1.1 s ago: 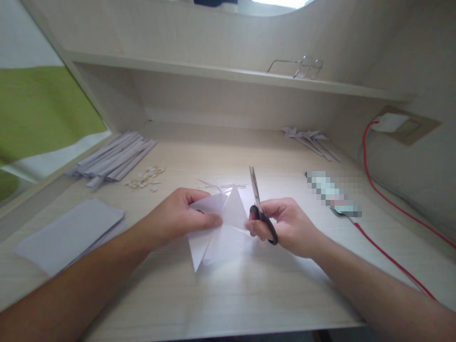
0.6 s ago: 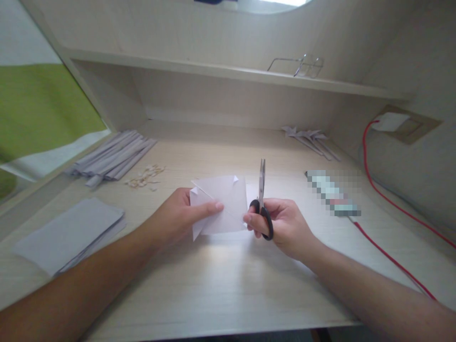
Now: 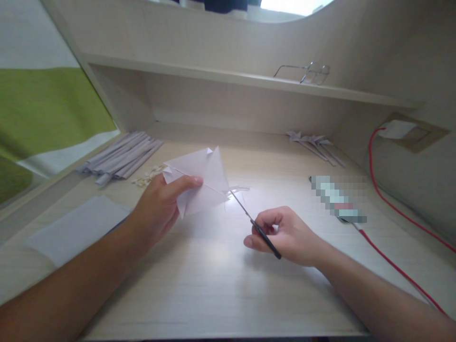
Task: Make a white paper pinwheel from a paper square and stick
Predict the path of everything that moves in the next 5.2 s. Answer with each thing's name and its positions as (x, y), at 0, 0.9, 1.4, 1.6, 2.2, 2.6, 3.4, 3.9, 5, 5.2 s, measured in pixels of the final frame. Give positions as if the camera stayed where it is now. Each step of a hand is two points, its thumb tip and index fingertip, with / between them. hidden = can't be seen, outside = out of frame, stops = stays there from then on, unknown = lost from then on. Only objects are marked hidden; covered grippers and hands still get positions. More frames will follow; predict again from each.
white paper square with diagonal cuts: (199, 181) (199, 181) (199, 181) (199, 181) (204, 188) (228, 236) (220, 196) (198, 174) stops
black-handled scissors: (253, 221) (251, 225) (251, 225) (251, 225) (269, 195) (264, 207) (258, 208) (250, 223) (254, 217) (254, 219)
left hand: (206, 179)/(210, 171) (206, 180)/(208, 170) (206, 181)/(209, 168) (206, 181)/(209, 170) (212, 191)/(213, 188) (229, 234)/(224, 239) (229, 200)/(229, 200) (207, 178)/(208, 172) stops
right hand: (243, 243)/(263, 249) (244, 246)/(268, 249) (242, 246)/(267, 248) (242, 245)/(268, 248) (251, 209)/(258, 216) (248, 229)/(258, 236) (242, 224)/(249, 234) (240, 245)/(259, 250) (264, 235)/(268, 238) (264, 235)/(267, 236)

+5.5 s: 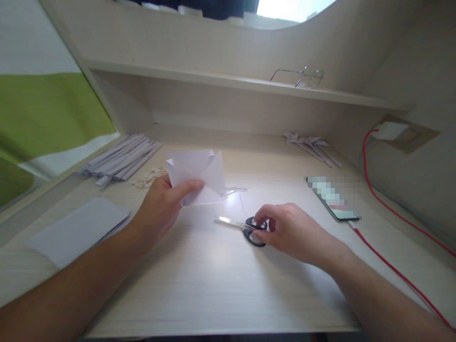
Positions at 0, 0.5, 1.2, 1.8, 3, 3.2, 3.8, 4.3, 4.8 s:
white paper square with diagonal cuts: (198, 177) (223, 201) (224, 202) (224, 202) (226, 202) (226, 203) (208, 187) (197, 176) (190, 173)
black-handled scissors: (244, 226) (251, 236) (251, 236) (251, 236) (251, 236) (251, 236) (242, 229) (241, 219) (250, 209)
left hand: (207, 181)/(207, 176) (229, 207)/(228, 212) (229, 208)/(227, 213) (229, 209)/(227, 214) (232, 207)/(225, 217) (232, 206)/(225, 216) (215, 187)/(216, 185) (205, 176)/(206, 166) (198, 170)/(193, 155)
right hand: (258, 231)/(257, 231) (248, 227)/(240, 228) (247, 227)/(244, 229) (249, 226)/(245, 227) (254, 221)/(250, 224) (253, 224)/(250, 227) (261, 237)/(258, 237) (253, 229)/(253, 229) (246, 231)/(256, 223)

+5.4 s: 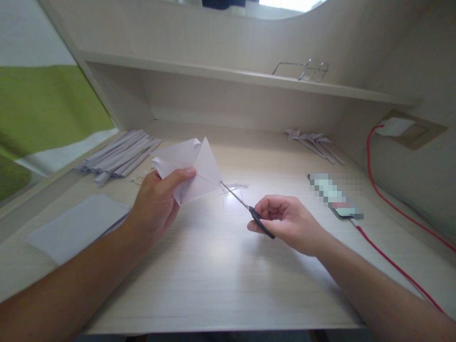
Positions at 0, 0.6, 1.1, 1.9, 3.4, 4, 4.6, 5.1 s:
white paper square with diagonal cuts: (191, 169) (191, 169) (188, 167) (205, 182) (222, 214) (207, 219) (214, 215) (211, 214)
black-handled scissors: (249, 209) (250, 210) (251, 211) (267, 192) (262, 193) stops
left hand: (199, 168)/(197, 152) (198, 168)/(197, 152) (197, 166)/(195, 158) (209, 184)/(208, 188) (217, 215)/(215, 215) (202, 225)/(199, 222) (208, 217)/(209, 217) (207, 215)/(210, 215)
right hand: (246, 229)/(258, 226) (246, 229)/(258, 226) (248, 225)/(262, 225) (269, 197)/(276, 200) (237, 172)/(238, 176) (168, 171)/(165, 172) (184, 167)/(177, 164) (172, 154)/(159, 153)

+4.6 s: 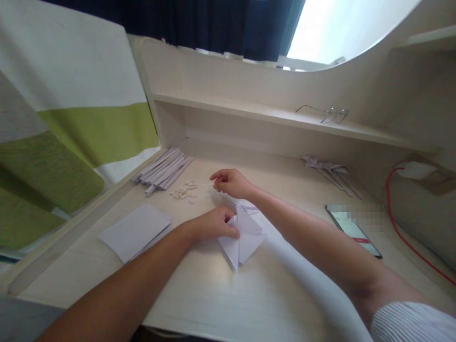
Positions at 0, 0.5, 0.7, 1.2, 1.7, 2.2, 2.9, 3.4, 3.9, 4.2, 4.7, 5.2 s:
white paper square with diagonal cuts: (242, 236) (240, 235) (243, 230) (257, 247) (257, 261) (262, 249) (268, 255) (273, 237) (267, 244) (270, 244) (276, 248) (279, 239)
short cotton swab piece: hidden hidden hidden hidden hidden hidden (272, 240) hidden hidden hidden (288, 236) (281, 239)
left hand: (237, 238)/(237, 237) (237, 236)/(238, 235) (241, 232)/(240, 234) (256, 244)/(252, 250) (255, 257)/(246, 268) (259, 238)/(259, 221) (265, 236)/(269, 240) (263, 238)/(267, 241) (265, 239)/(266, 244) (267, 241)/(269, 246) (271, 241)/(274, 246) (271, 240)/(278, 242)
right hand: (215, 187)/(209, 184) (206, 175)/(196, 173) (228, 177)/(217, 173) (277, 232)/(274, 226) (270, 243)/(268, 241) (275, 236)/(274, 237) (274, 243)/(269, 245) (289, 231)/(279, 225) (279, 239)/(276, 243) (286, 233)/(278, 229) (283, 240)/(283, 238) (286, 242)/(281, 240)

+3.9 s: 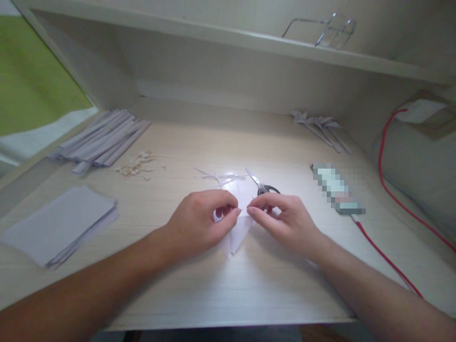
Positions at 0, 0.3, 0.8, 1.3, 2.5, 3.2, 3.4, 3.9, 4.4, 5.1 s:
white paper square with diagonal cuts: (237, 217) (241, 217) (245, 222) (249, 212) (247, 213) (242, 225) (242, 223) (242, 214) (242, 211) (242, 216)
short cotton swab piece: hidden hidden (261, 206) (251, 211) (248, 214) stops
left hand: (234, 212)/(236, 217) (237, 214)/(240, 219) (241, 213)/(244, 219) (239, 213)/(247, 215) (239, 216)/(248, 210) (239, 213)/(243, 210) stops
right hand: (252, 210)/(249, 215) (260, 202)/(251, 199) (254, 212)/(254, 210) (257, 214)/(250, 213) stops

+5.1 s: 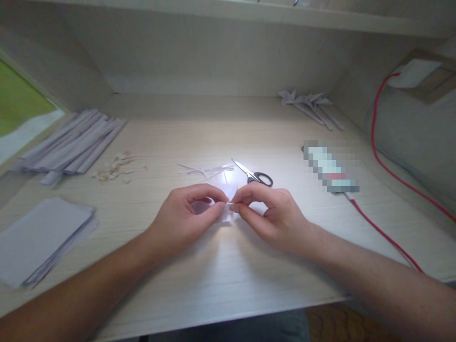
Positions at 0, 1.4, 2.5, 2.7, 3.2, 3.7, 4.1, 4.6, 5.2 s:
white paper square with diagonal cuts: (227, 209) (210, 214) (220, 198) (224, 200) (228, 198) stops
short cotton swab piece: (231, 204) (229, 225) (231, 207) stops
left hand: (223, 203)/(229, 204) (211, 193)/(219, 177) (209, 189)/(216, 187) (217, 198)/(222, 197) (222, 207)/(224, 201) (222, 207)/(225, 200) (223, 208)/(227, 197) (218, 205)/(226, 199) (219, 204)/(225, 197)
right hand: (242, 208)/(234, 208) (243, 221)/(232, 224) (235, 205)/(232, 204) (238, 205)/(233, 205) (243, 206)/(236, 205) stops

